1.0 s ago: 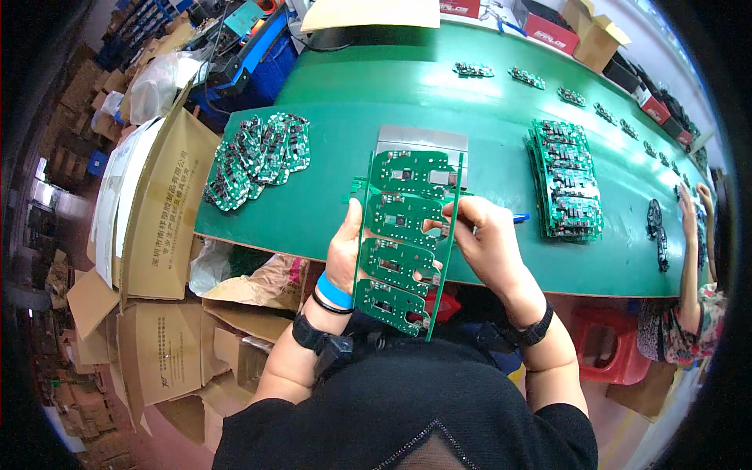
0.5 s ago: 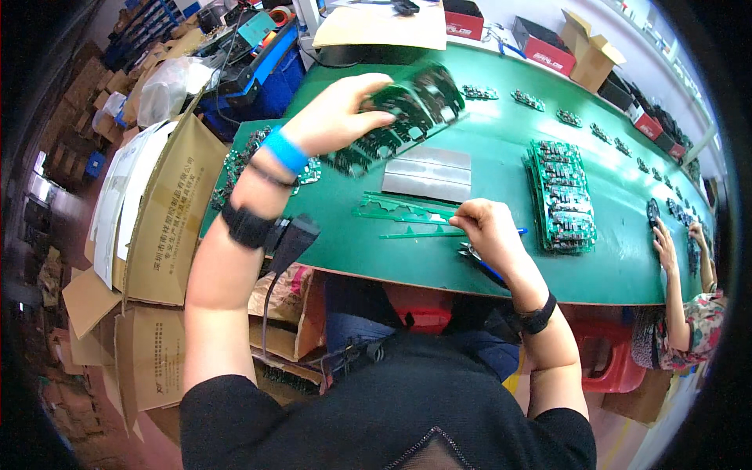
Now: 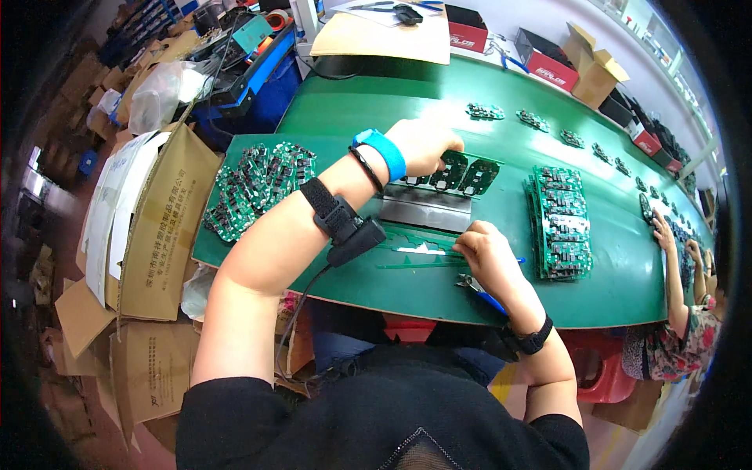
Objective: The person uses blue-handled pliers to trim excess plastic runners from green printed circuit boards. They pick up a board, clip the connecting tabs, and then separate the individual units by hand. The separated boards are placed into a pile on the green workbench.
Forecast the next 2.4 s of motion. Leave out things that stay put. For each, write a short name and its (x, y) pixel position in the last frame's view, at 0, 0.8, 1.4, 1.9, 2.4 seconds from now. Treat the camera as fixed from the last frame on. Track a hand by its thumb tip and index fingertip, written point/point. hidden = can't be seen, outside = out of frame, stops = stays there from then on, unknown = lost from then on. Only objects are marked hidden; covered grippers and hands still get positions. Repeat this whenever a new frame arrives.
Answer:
green four-unit circuit board panel: (437, 173) (425, 167) stops
left hand: (444, 168)/(456, 151) (448, 152)/(435, 155) (440, 155)/(435, 159) (413, 164)/(419, 153) (415, 162)/(413, 156)
right hand: (459, 250)/(461, 246) (483, 209)/(485, 197) (484, 222)/(477, 181) (456, 172)/(459, 164) (456, 171)/(460, 160)

